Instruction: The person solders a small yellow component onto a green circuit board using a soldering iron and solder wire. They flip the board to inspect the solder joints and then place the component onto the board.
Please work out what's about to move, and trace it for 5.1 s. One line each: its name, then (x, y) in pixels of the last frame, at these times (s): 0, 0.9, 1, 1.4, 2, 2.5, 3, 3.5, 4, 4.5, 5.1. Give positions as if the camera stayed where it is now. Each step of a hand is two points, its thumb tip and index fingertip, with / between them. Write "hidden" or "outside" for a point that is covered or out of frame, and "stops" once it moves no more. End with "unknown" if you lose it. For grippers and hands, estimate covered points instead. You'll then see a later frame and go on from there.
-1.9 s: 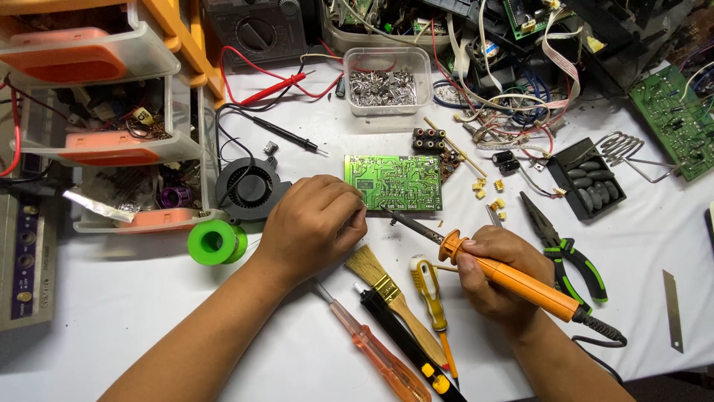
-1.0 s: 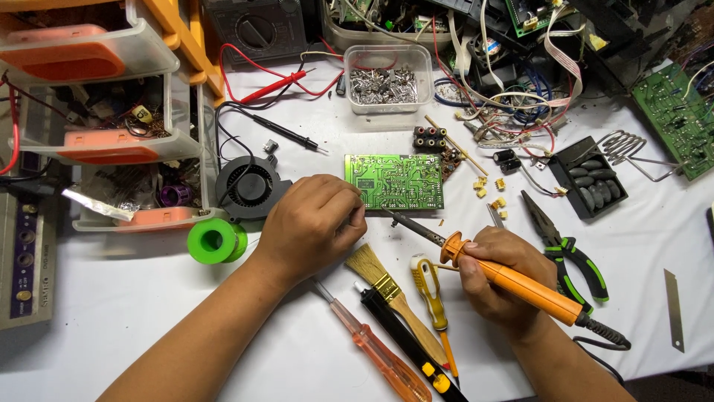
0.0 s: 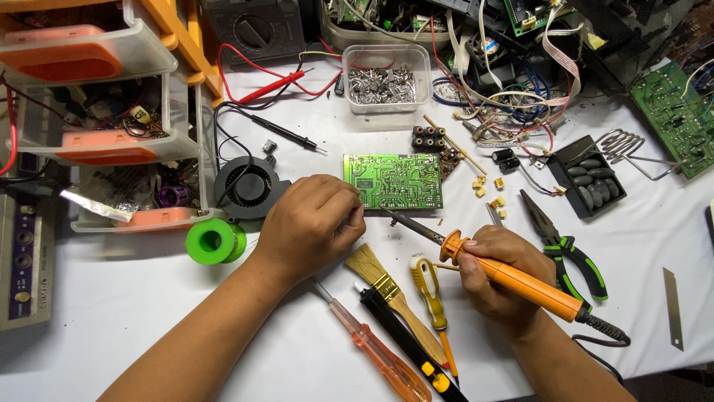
orange soldering iron: (493, 268) (496, 268) (497, 268) (496, 268) (499, 269) (499, 266) (499, 266) (499, 268) (498, 266) (498, 267) (519, 265)
right hand: (468, 254)/(470, 248) (472, 253)/(473, 247) (471, 253)/(471, 247) (470, 254)/(472, 248) (475, 255)/(477, 248) (474, 250)/(475, 245) (473, 251)/(476, 245) (474, 253)/(474, 247) (472, 250)/(472, 244) (474, 252)/(474, 246) (493, 246)/(495, 242)

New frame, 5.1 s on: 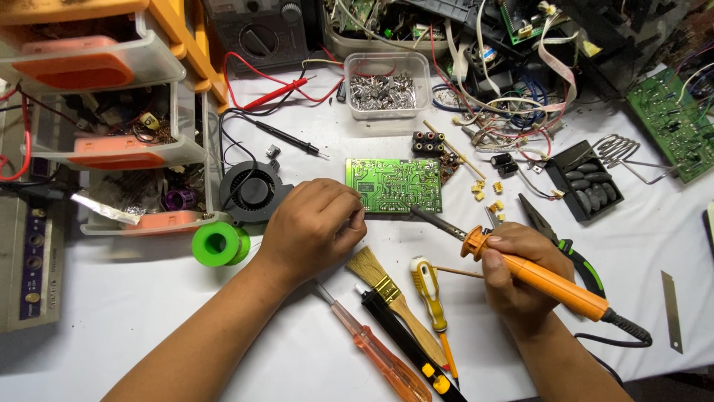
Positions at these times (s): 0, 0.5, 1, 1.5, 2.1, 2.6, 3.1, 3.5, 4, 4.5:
orange soldering iron: (517, 267) outside outside outside outside outside outside stops
green and brown circuit board: (394, 185) (394, 185) (394, 185) (394, 185) (394, 185) (394, 185) (394, 185) (389, 188) (413, 170) (394, 219)
thin solder wire: (373, 212) (343, 185) (330, 160) (330, 153) (331, 155) (334, 154) hidden hidden hidden hidden
left hand: (355, 207)/(349, 214) (336, 185)/(330, 189) (316, 175)/(315, 161) (310, 175)/(305, 160) (312, 177)/(308, 163) (313, 181)/(321, 159) (318, 195)/(337, 168) (316, 195)/(332, 169) (329, 211)/(339, 181) (383, 248)/(355, 215)
right hand: (492, 249)/(493, 245) outside outside outside outside outside (608, 254)/(627, 248) (417, 233)/(398, 155) (432, 231)/(426, 135) (421, 259)/(408, 178)

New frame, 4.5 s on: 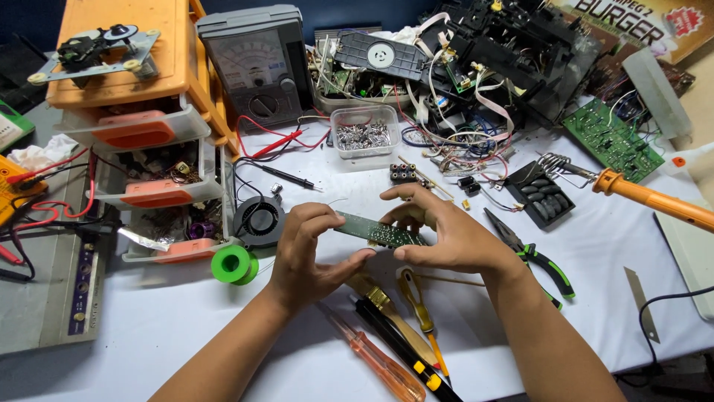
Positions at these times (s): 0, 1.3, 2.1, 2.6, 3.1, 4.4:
green and brown circuit board: (379, 232) (368, 229) (373, 227) (371, 227) (371, 228) (361, 216)
left hand: (367, 249)/(342, 221) (349, 221)/(329, 205) (368, 255)/(352, 202) (369, 253)/(352, 201) (369, 256)/(355, 206) (338, 218)/(336, 199)
right hand: (397, 254)/(383, 194) (395, 220)/(380, 214) (399, 215)/(387, 209) (398, 215)/(387, 210) (400, 214)/(387, 209) (422, 195)/(420, 182)

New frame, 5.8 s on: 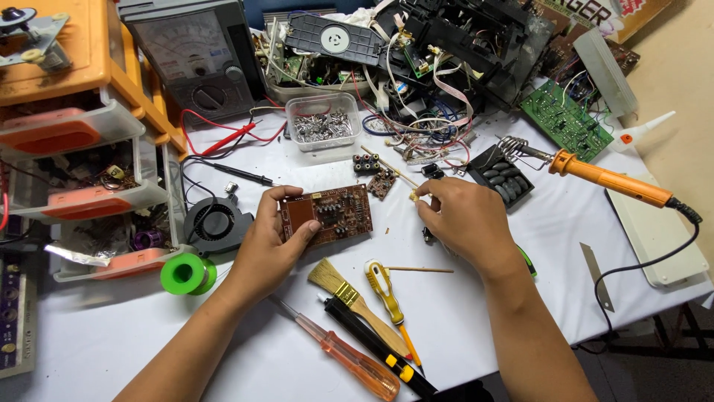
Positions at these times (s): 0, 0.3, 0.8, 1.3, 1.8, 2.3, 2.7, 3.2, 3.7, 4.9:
green and brown circuit board: (327, 214) (334, 224) (337, 226) (345, 229) (331, 232) stops
small yellow component: (414, 197) (411, 199) (392, 203) (375, 209) (334, 227) (331, 231) (330, 232) (322, 218) (294, 208) (288, 195)
left hand: (312, 226)/(300, 194) (317, 232)/(309, 200) (325, 232)/(316, 200) (323, 238)/(309, 214) (333, 230)/(346, 229) (330, 229)/(341, 238) (329, 230)/(341, 235) (321, 227)/(329, 220) (299, 214)/(291, 204) (286, 205)/(286, 190)
right hand: (425, 202)/(420, 191) (408, 198)/(405, 189) (393, 205)/(390, 198) (376, 213)/(373, 208) (335, 232)/(330, 226) (330, 236)/(327, 230) (330, 236)/(327, 228) (325, 237)/(317, 228) (344, 225)/(336, 209) (490, 190)/(479, 205)

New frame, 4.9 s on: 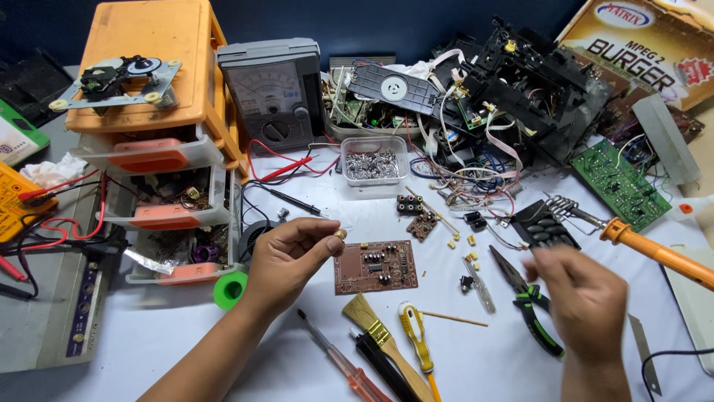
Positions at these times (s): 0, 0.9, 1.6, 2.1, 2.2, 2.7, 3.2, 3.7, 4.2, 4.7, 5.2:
orange soldering iron: (645, 246) (645, 246) (640, 245) (684, 249) (680, 238) (675, 200) (497, 242) (470, 259) (468, 259) (458, 262) (455, 266)
small yellow component: (340, 233) (348, 223) (345, 223) (344, 223) (344, 222) (347, 211) (348, 209) (353, 215) stops
left hand: (337, 242)/(339, 228) (346, 230)/(349, 218) (342, 230)/(344, 218) (341, 229)/(342, 219) (342, 229)/(342, 218) (343, 220)/(345, 207) (346, 215)/(347, 204) (350, 223)/(352, 210) stops
right hand: (539, 253)/(526, 266) (691, 289)/(673, 298) (654, 244)/(654, 234) (704, 269)/(702, 262) (698, 278)/(700, 268) (681, 230)/(677, 210) (486, 244)/(486, 227) (461, 265)/(461, 248) (459, 265)/(460, 249) (448, 270)/(449, 252) (444, 272)/(447, 255)

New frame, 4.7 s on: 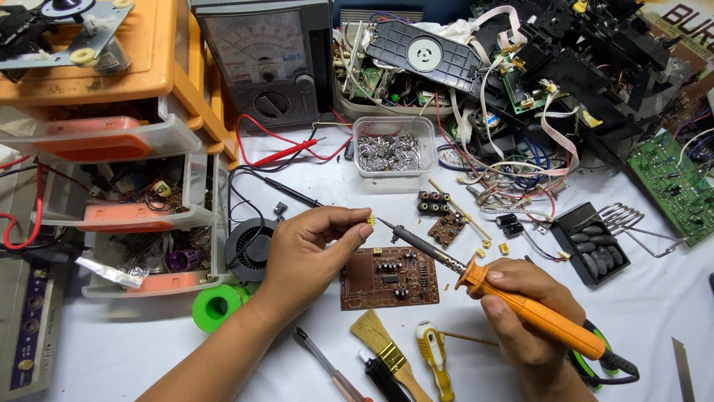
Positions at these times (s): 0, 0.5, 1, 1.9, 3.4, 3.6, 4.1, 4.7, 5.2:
orange soldering iron: (512, 300) (507, 304) (505, 309) (504, 311) (505, 314) (506, 314) (509, 316) (507, 318) (497, 318)
right hand: (490, 299)/(492, 276) (485, 302)/(488, 280) (482, 304)/(487, 283) (479, 305)/(484, 287) (479, 305)/(487, 288) (479, 306)/(486, 289) (482, 307)/(490, 290) (478, 308)/(486, 290) (470, 309)/(477, 292)

